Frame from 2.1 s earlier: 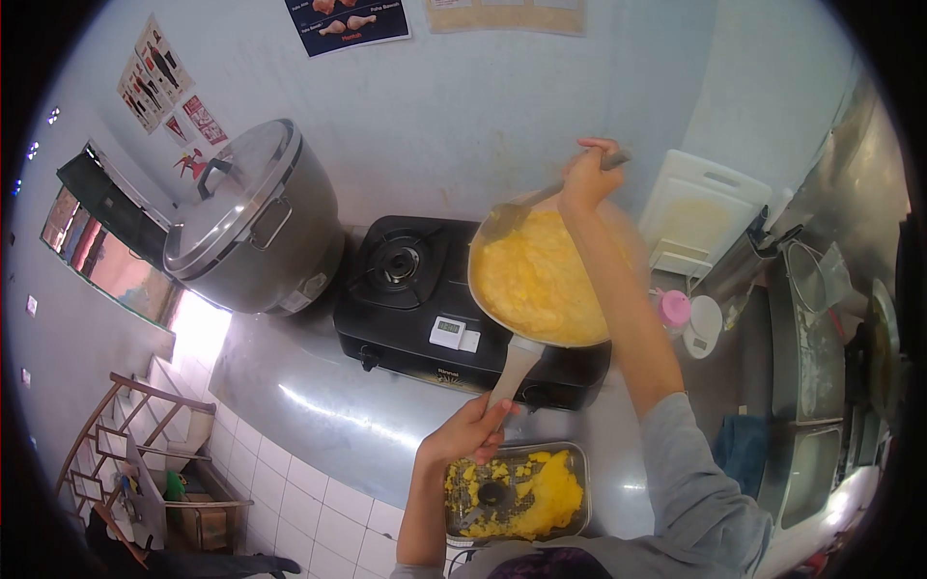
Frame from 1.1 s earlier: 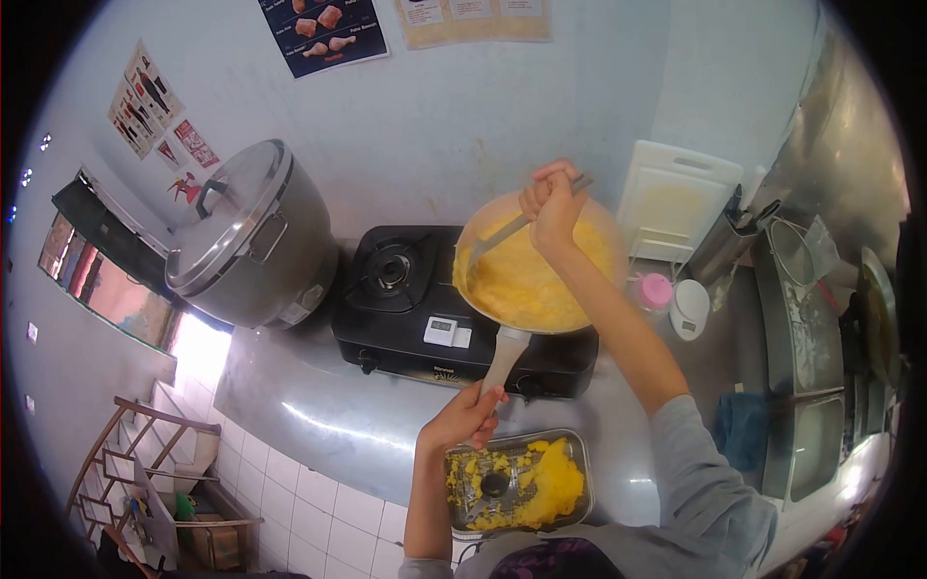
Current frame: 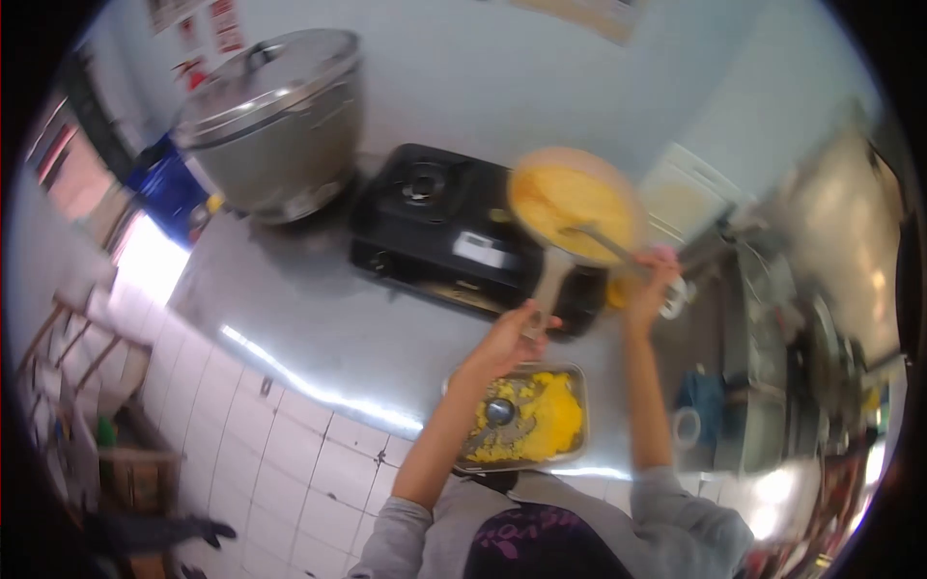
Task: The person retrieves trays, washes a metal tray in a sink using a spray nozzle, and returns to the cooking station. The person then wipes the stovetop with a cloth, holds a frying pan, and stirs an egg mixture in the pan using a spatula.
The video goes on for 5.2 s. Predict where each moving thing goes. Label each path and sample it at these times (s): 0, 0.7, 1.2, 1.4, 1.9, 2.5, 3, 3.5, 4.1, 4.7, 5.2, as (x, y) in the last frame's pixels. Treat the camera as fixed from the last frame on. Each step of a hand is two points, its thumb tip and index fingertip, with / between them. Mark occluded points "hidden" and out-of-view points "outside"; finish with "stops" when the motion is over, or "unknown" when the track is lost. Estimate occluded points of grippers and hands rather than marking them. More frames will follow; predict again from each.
beige frying pan: (575, 207) (601, 209) (607, 206) (596, 204) (579, 204) (579, 204) (579, 204) (579, 203) (577, 201) (576, 196) (572, 191)
blue cloth: (701, 397) (703, 397) (697, 429) (678, 480) (671, 505) (460, 235) (473, 244) (480, 224) (488, 172) (498, 120) (477, 186)
small white digital timer: (472, 246) (472, 246) (472, 246) (472, 246) (470, 248) (341, 331) stops
left hand: (532, 294)/(551, 299) (590, 307)/(590, 305) (586, 305)/(589, 305) (575, 304)/(584, 309) (474, 265)/(482, 236) (342, 336)/(339, 309) (495, 263)/(492, 223) (506, 234)/(504, 200) (515, 176)/(514, 154) (495, 99)/(490, 106) (516, 182)/(509, 165)
right hand: (662, 257)/(654, 247) (714, 399)/(729, 393) (701, 439)/(721, 441) (703, 489)/(705, 496) (673, 538)/(717, 522) (462, 247)/(501, 228) (477, 289)/(510, 259) (564, 298)/(584, 270) (561, 298)/(581, 271) (560, 300)/(580, 270) (561, 292)/(577, 262)

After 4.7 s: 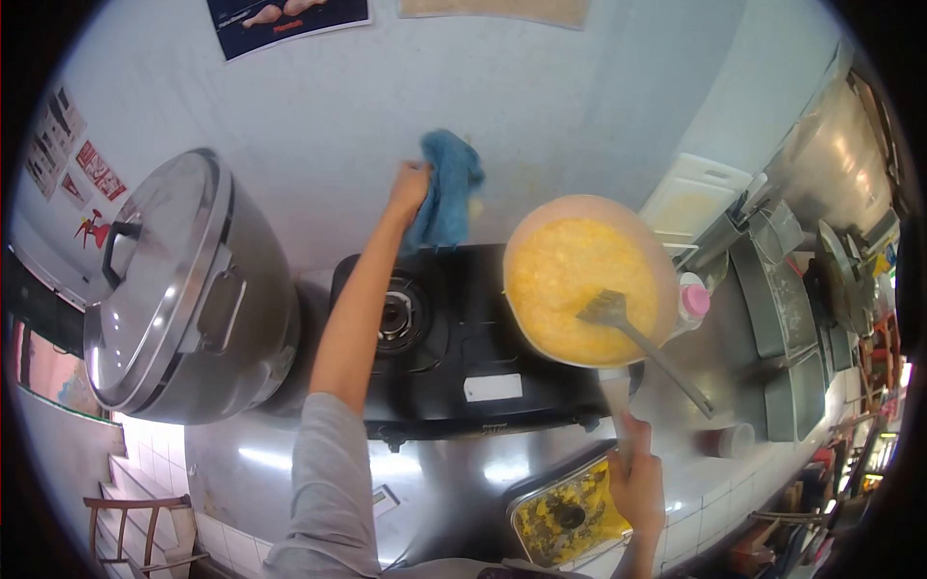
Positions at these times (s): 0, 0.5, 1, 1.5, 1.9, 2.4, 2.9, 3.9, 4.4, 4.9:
beige frying pan: (589, 282) (586, 283) (588, 285) (596, 296) (603, 304) stops
gray slotted spatula: (646, 347) (646, 347) (646, 347) (646, 347) (646, 347) (646, 347) (633, 341) (673, 302) (648, 357) (598, 327)
blue cloth: (446, 191) (458, 295) (457, 287) (458, 424) (333, 472) (317, 416) (313, 427) stops
left hand: (432, 166)/(428, 173) (502, 274)/(484, 252) (499, 259)/(483, 243) (500, 413)/(482, 395) (327, 449)/(302, 440) (293, 407)/(273, 410) (596, 468)/(612, 457) (614, 459)/(630, 460) (614, 470)/(630, 463) (611, 462)/(623, 455)
right hand: (617, 451)/(632, 413) (618, 449)/(629, 411) (619, 449)/(631, 410) (615, 454)/(634, 420) (615, 469)/(653, 429) (684, 459)/(721, 435) (663, 389)/(668, 371) (703, 324)/(701, 317) (696, 393)/(697, 377) (623, 371)/(623, 343)

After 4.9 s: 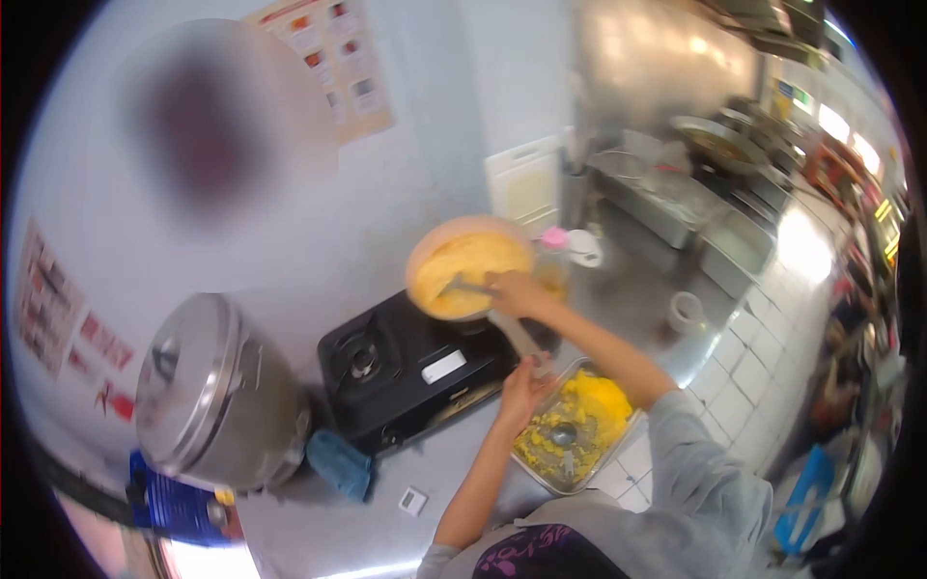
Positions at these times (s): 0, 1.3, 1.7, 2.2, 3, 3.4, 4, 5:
gray slotted spatula: (482, 289) (483, 252) (481, 206) (473, 205) (430, 234) (427, 258) (459, 258) (479, 225)
left hand: (525, 355)/(543, 352) (523, 354)/(541, 349) (516, 334)/(529, 325) stops
right hand: (495, 297)/(484, 281) (488, 198)/(473, 202) (461, 172)/(459, 174) (466, 166)/(458, 172) (436, 163)/(429, 175) (419, 174)/(414, 190) (420, 188)/(427, 228) (467, 205)/(460, 211)

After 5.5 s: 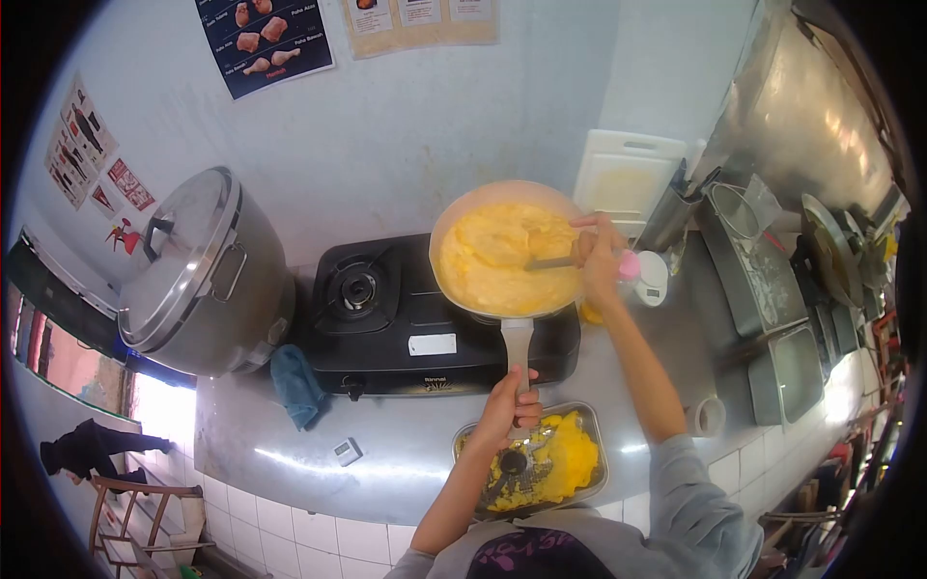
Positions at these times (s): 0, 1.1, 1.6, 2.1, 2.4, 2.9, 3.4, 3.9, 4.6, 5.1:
beige frying pan: (508, 252) (504, 255) (503, 255) (505, 256) (505, 256) (505, 259) (506, 255) (507, 256) (508, 257) (514, 272)
gray slotted spatula: (561, 262) (545, 265) (550, 261) (548, 221) (573, 226) (496, 229) (523, 276) (555, 233) (533, 311) (552, 340)
left hand: (516, 363)/(533, 372) (517, 365)/(534, 372) (517, 364)/(535, 372) (517, 364)/(535, 372) (517, 364)/(535, 372) (517, 364)/(535, 373) (517, 364)/(534, 372) (518, 362)/(533, 371) (512, 363)/(533, 370) (508, 394)/(530, 386)
right hand: (605, 210)/(576, 225) (604, 219)/(574, 232) (604, 191)/(576, 211) (550, 115)/(537, 152) (555, 135)/(551, 165) (452, 175)/(460, 198) (518, 279)/(509, 256) (618, 203)/(608, 190) (526, 340)/(534, 310) (556, 367)/(559, 347)

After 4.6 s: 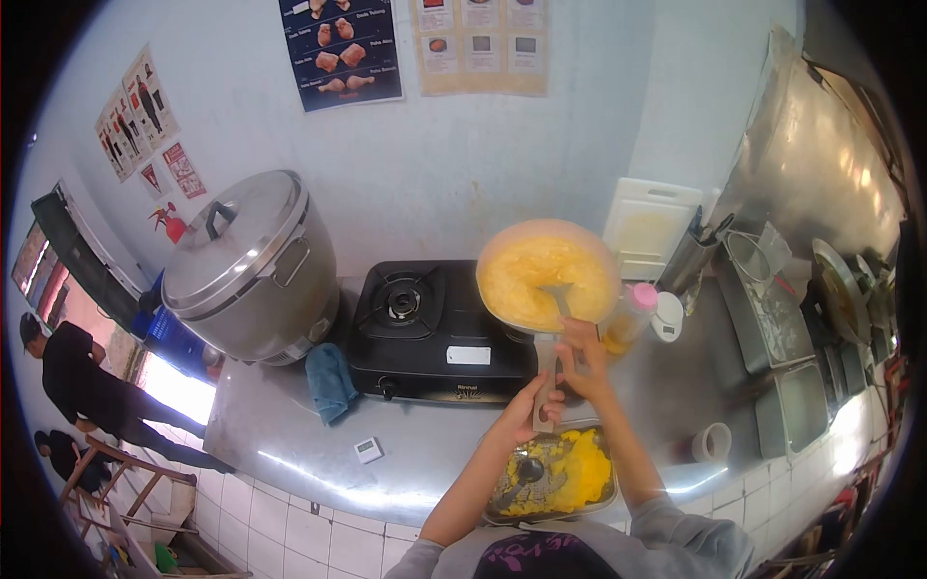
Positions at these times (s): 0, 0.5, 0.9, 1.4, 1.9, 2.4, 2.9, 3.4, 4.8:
beige frying pan: (547, 276) (553, 287) stops
gray slotted spatula: (566, 318) (580, 344) (601, 341) (580, 304) (565, 274) (581, 330) (606, 353) (597, 338) (611, 312)
left hand: (544, 367)/(561, 375) (539, 392)/(557, 389) (543, 395)/(560, 392) stops
right hand: (559, 343)/(568, 317) (582, 368)/(586, 350) (626, 331)/(611, 323) (598, 308)/(581, 306) (583, 263)/(568, 273) (606, 326)/(591, 339) (638, 340)/(620, 354) (623, 334)/(605, 346) (643, 309)/(627, 320)

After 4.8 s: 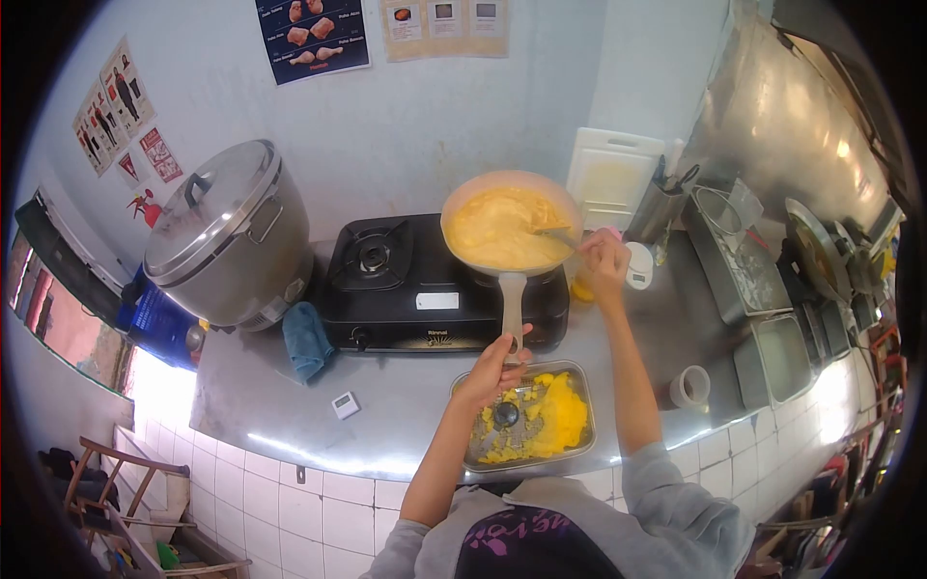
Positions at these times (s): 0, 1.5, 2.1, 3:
gray slotted spatula: (569, 242) (492, 219) (532, 191) (557, 251)
right hand: (602, 238)/(586, 249) (512, 210)/(498, 224) (565, 170)/(552, 181) (595, 222)/(581, 240)

